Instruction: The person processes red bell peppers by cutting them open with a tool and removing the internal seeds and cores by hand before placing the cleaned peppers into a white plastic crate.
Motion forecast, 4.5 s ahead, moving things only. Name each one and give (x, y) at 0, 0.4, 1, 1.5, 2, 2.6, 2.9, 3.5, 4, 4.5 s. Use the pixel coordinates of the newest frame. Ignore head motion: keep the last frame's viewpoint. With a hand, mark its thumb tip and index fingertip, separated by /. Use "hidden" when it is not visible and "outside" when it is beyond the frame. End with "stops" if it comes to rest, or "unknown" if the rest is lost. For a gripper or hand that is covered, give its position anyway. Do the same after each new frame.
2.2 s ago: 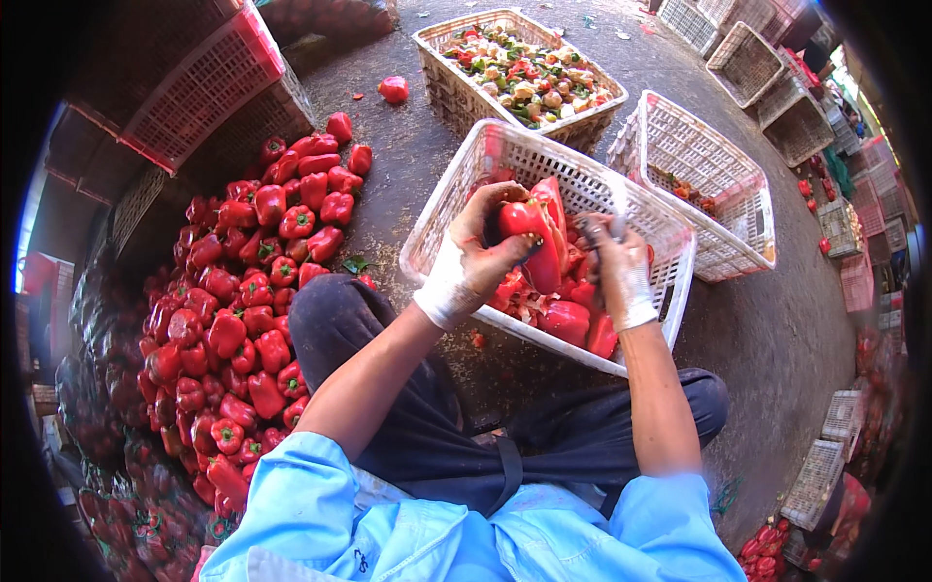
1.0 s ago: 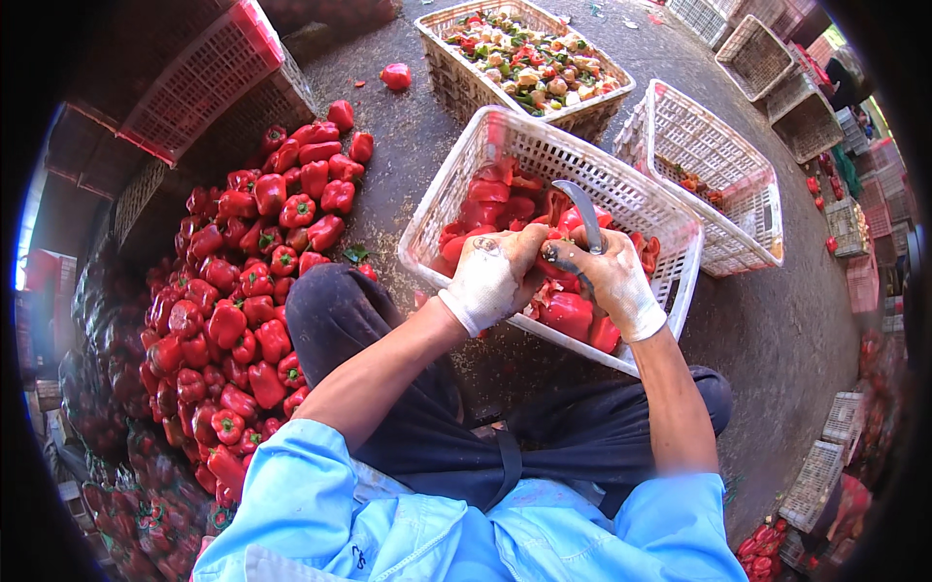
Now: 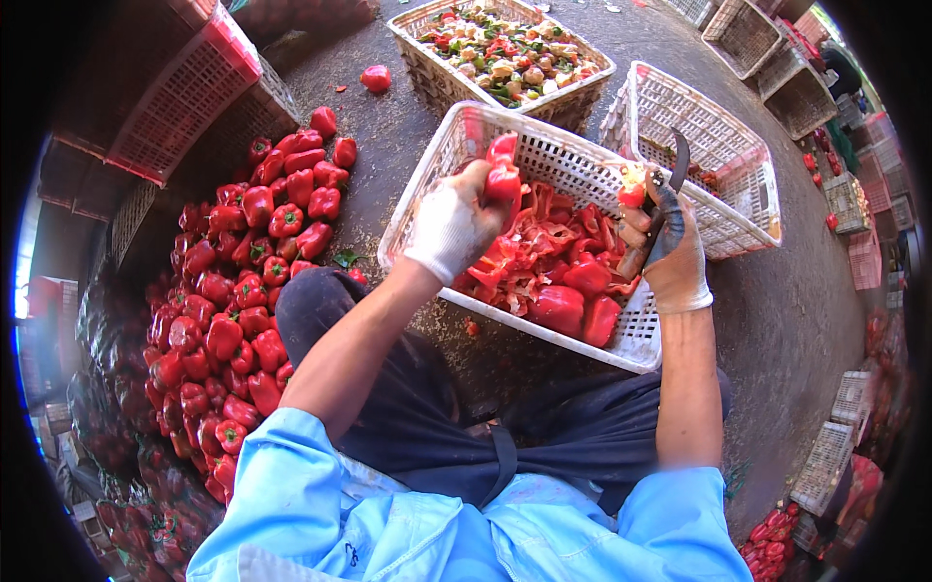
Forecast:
curved knife: (673, 182) (653, 198) (643, 203) (617, 32) (582, 160) (548, 161) (513, 190) (570, 217) (564, 218) (515, 249)
red bell pepper: (502, 175) (448, 247) (448, 247) (448, 247) (448, 247) (448, 247) hidden hidden hidden hidden
long-stemmed red bell pepper: (315, 240) (315, 240) (315, 240) (315, 240) (321, 236) (348, 178) (457, 227) (517, 198) (482, 200) (480, 194)
left hand: (509, 195)/(499, 179) (571, 188)/(565, 190) (548, 221)/(552, 205) (277, 227)/(264, 216) (317, 240)/(314, 234) (346, 183)/(350, 159) (464, 220)/(469, 199) (496, 197)/(475, 159) (477, 207)/(458, 175) (476, 193)/(455, 168)
right hand: (656, 182)/(631, 187) (624, 204)/(616, 210) (626, 198)/(613, 205) (587, 39)/(571, 47) (563, 172)/(555, 159) (521, 174)/(516, 167) (483, 211)/(484, 200) (532, 220)/(524, 227) (527, 232)/(536, 199) (519, 261)/(517, 225)

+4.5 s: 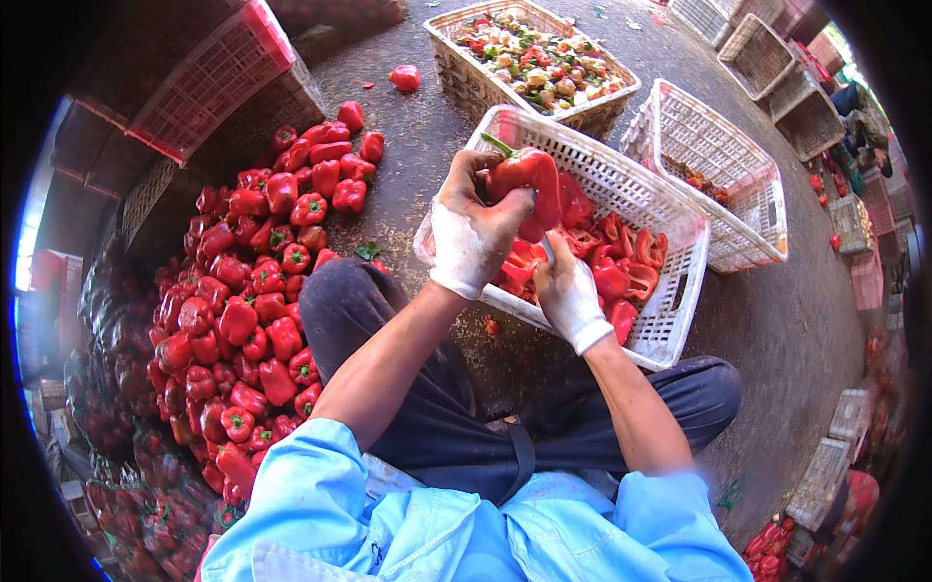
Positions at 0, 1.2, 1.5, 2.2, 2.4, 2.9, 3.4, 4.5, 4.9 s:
curved knife: (548, 247) (612, 207) (629, 215) (578, 186) (588, 189) (618, 202) (653, 209) (597, 162) (607, 207)
long-stemmed red bell pepper: (527, 189) (560, 234) (512, 182) (543, 220) (550, 224) (530, 208) (526, 206) hidden hidden
left hand: (525, 188)/(505, 164) (545, 210)/(542, 183) (493, 166)/(486, 138) (536, 238)/(536, 197) (540, 246)/(539, 200) (535, 213)/(519, 177) (536, 218)/(516, 184) (280, 298)/(259, 272) (285, 275)/(266, 263)
right hand: (550, 259)/(551, 225) (587, 224)/(576, 215) (603, 215)/(597, 219) (549, 204)/(549, 213) (559, 205)/(553, 224) (597, 217)/(579, 211) (638, 226)/(621, 228) (583, 175)/(575, 174) (594, 223)/(584, 223)

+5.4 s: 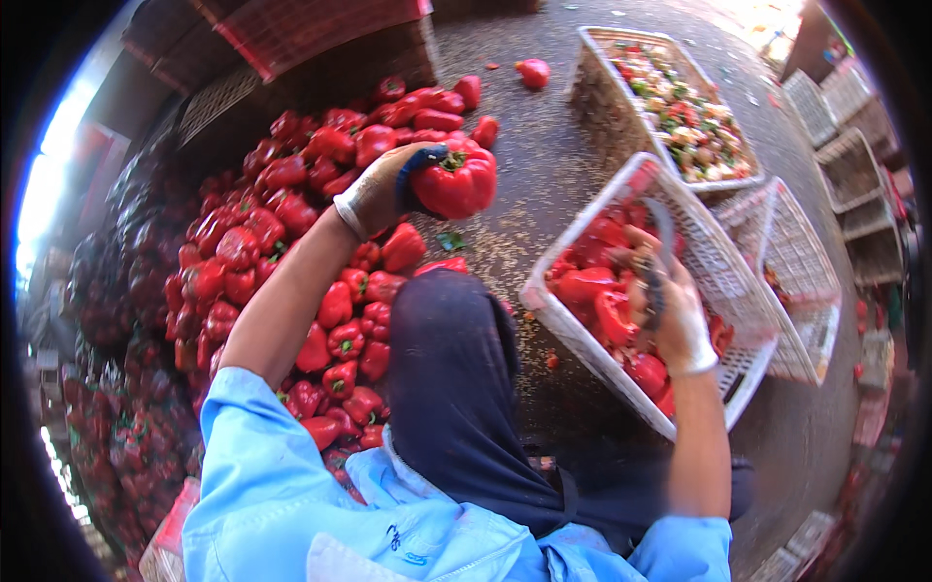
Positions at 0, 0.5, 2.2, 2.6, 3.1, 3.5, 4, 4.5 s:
curved knife: (664, 244) (722, 298) (677, 301) (728, 300) (739, 304) (747, 304) (735, 302) (759, 301)
round red bell pepper: (454, 179) (687, 301) (682, 279) (680, 270) (694, 319) stops
left hand: (443, 193)/(454, 152) (685, 217)/(663, 240) (674, 277)/(656, 240) (667, 251)/(651, 227) (684, 306)/(673, 273) (686, 312)/(685, 287) (688, 309)/(684, 279) (694, 308)/(693, 277)
right hand: (635, 267)/(633, 236) (711, 308)/(690, 311) (670, 308)/(697, 263) (707, 302)/(703, 283) (718, 311)/(703, 280) (725, 321)/(705, 286) (715, 312)/(709, 285) (735, 308)/(726, 299)

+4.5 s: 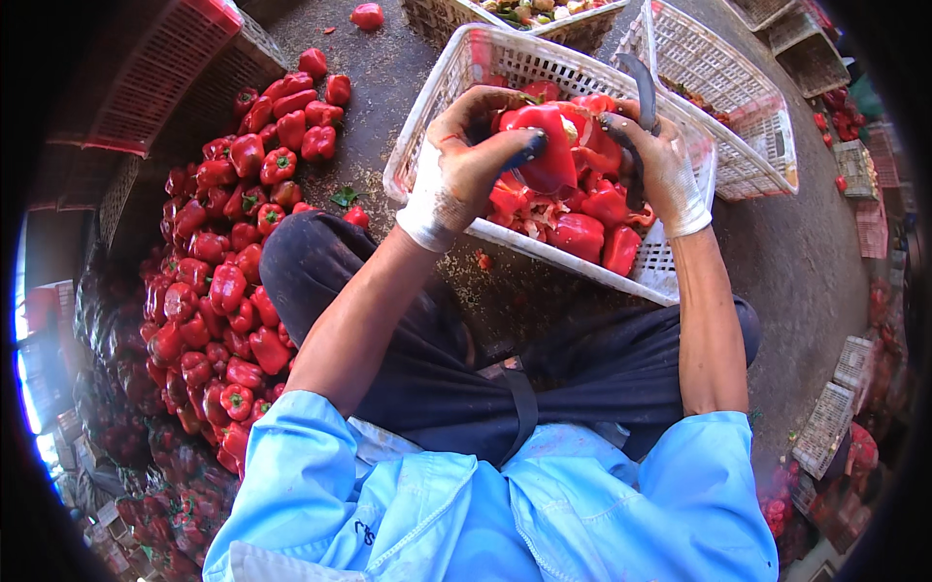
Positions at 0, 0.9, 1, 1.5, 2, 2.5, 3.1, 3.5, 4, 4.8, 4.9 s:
curved knife: (645, 102) (653, 123) (650, 123) (582, 115) (567, 126) (584, 124) (600, 131) (611, 127) (617, 138) (681, 150) (660, 163)
round red bell pepper: (553, 145) (471, 95) (479, 99) (545, 144) (537, 138) (543, 132) (559, 132) (562, 128) (567, 131) (535, 161) (521, 160)
left hand: (531, 130)/(527, 103) (453, 86)/(438, 64) (466, 91)/(443, 62) (543, 173)/(550, 99) (528, 104)/(545, 109) (516, 100)/(534, 115) (532, 97)/(542, 122) (543, 100)/(547, 120) (542, 103)/(542, 122) (539, 104)/(525, 102) (516, 88)/(515, 94)
right hand: (615, 118)/(607, 117) (634, 122)/(616, 134) (632, 119)/(612, 133) (553, 148)/(542, 133) (536, 155)/(537, 148) (538, 151)/(540, 142) (546, 164)/(563, 135) (557, 149)/(568, 133) (563, 150)/(581, 127) (659, 165)/(642, 169) (650, 162)/(632, 177)

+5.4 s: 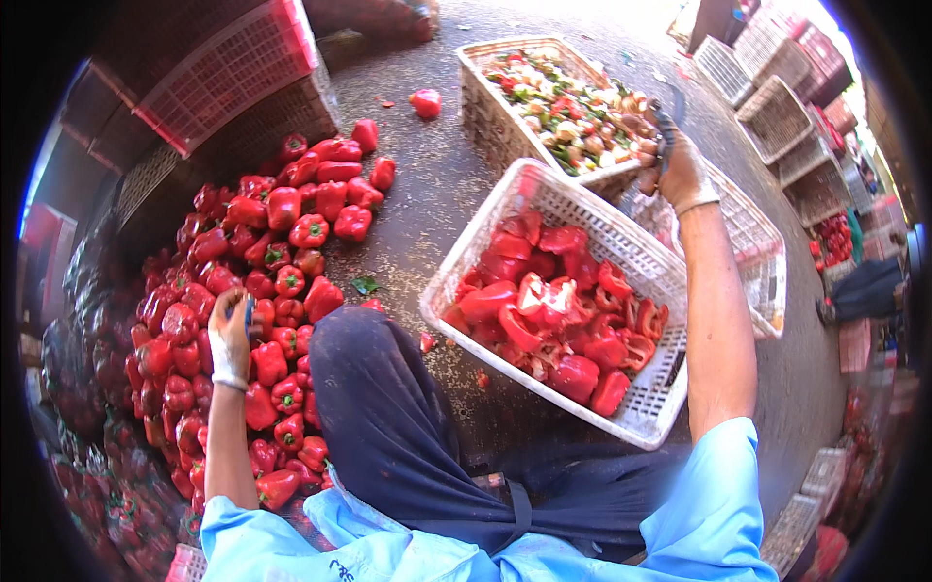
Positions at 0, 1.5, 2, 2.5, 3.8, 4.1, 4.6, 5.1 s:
curved knife: (674, 119) (600, 303) (557, 256) (602, 280) (614, 304) (614, 292) (635, 236) (633, 263)
large red bell pepper: hidden (245, 337) (253, 255) (545, 295) (532, 255) (563, 300) (552, 281) (539, 266)
left hand: (247, 298)/(247, 291) (254, 330)/(252, 313) (243, 250)/(245, 220) (538, 298)/(530, 233) (521, 248)/(495, 218) (564, 303)/(541, 258) (535, 279)/(539, 246) (525, 277)/(523, 245)
right hand: (657, 112)/(635, 121) (589, 324)/(581, 330) (539, 285)/(525, 277) (564, 316)/(547, 303) (585, 328)/(588, 310) (579, 317)/(583, 289) (597, 287)/(593, 262) (602, 273)/(584, 278)

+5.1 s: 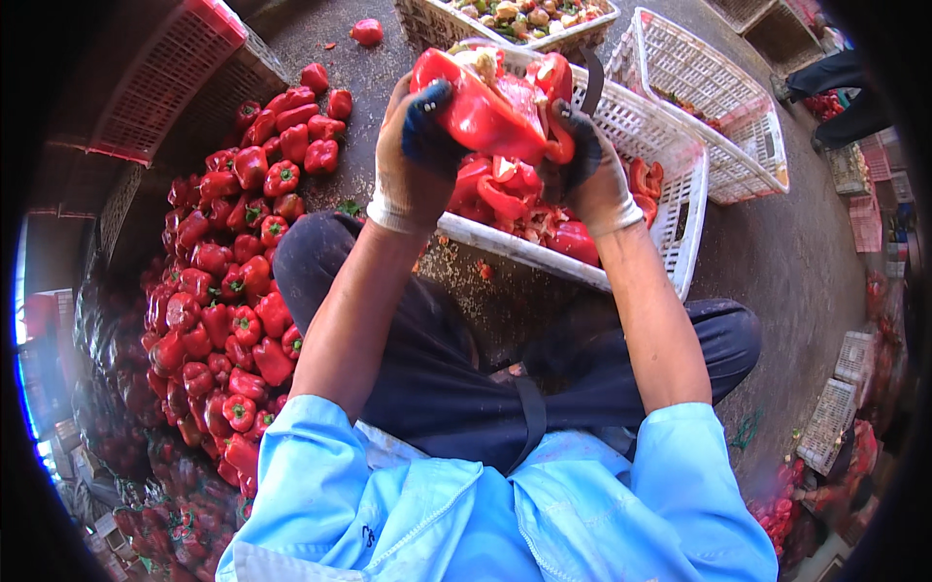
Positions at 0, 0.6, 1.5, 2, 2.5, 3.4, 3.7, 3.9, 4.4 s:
curved knife: (591, 90) (588, 101) (550, 76) (573, 81) (591, 74) (599, 95) (577, 113) (575, 116) (635, 104)
large red bell pepper: (488, 111) (481, 122) (514, 126) (529, 137) (518, 137) (530, 138) (523, 138) (525, 141) (500, 136)
left hand: (476, 124)/(458, 87) (432, 104)/(436, 68) (525, 166)/(495, 88) (532, 178)/(519, 96) (521, 165)/(509, 89) (533, 178)/(520, 90) (524, 174)/(512, 94) (528, 177)/(516, 99) (507, 143)/(478, 98)
right hand: (560, 105)/(545, 118) (541, 145)/(538, 128) (526, 114)/(530, 122) (545, 101)/(544, 122) (575, 97)/(564, 128) (573, 144)/(561, 125) (567, 145)/(561, 141) (569, 148)/(560, 148) (618, 124)/(583, 124)

